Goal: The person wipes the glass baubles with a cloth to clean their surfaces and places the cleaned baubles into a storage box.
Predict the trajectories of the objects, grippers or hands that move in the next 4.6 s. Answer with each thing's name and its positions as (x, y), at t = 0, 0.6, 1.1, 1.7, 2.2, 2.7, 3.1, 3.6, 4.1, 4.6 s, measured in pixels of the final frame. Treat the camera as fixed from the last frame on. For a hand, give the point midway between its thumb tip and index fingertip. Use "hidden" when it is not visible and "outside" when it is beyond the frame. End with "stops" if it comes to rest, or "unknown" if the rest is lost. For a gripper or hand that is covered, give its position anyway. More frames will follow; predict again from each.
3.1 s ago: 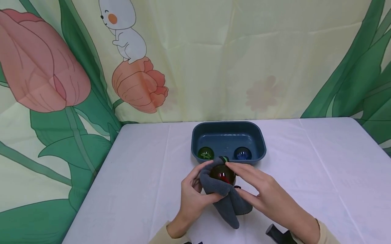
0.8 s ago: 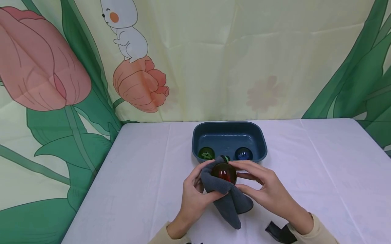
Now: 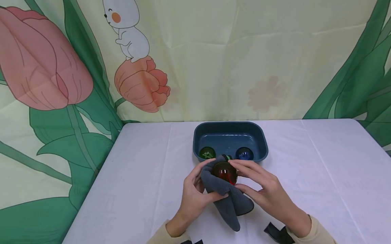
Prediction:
dark red glass bauble: (224, 174) (222, 173) (223, 173) (224, 174) (227, 173) (237, 163) (241, 151) (238, 150) (233, 148) (230, 148)
dark grey cleaning cloth: (227, 195) (225, 194) (225, 194) (226, 195) (227, 194) (233, 183) (231, 178) (228, 184) (218, 187) (213, 190)
left hand: (223, 175) (222, 173) (222, 173) (223, 173) (224, 173) (230, 166) (228, 162) (223, 171) (206, 179) (199, 185)
right hand: (235, 176) (234, 179) (234, 177) (234, 179) (231, 178) (243, 165) (245, 155) (242, 152) (235, 150) (230, 149)

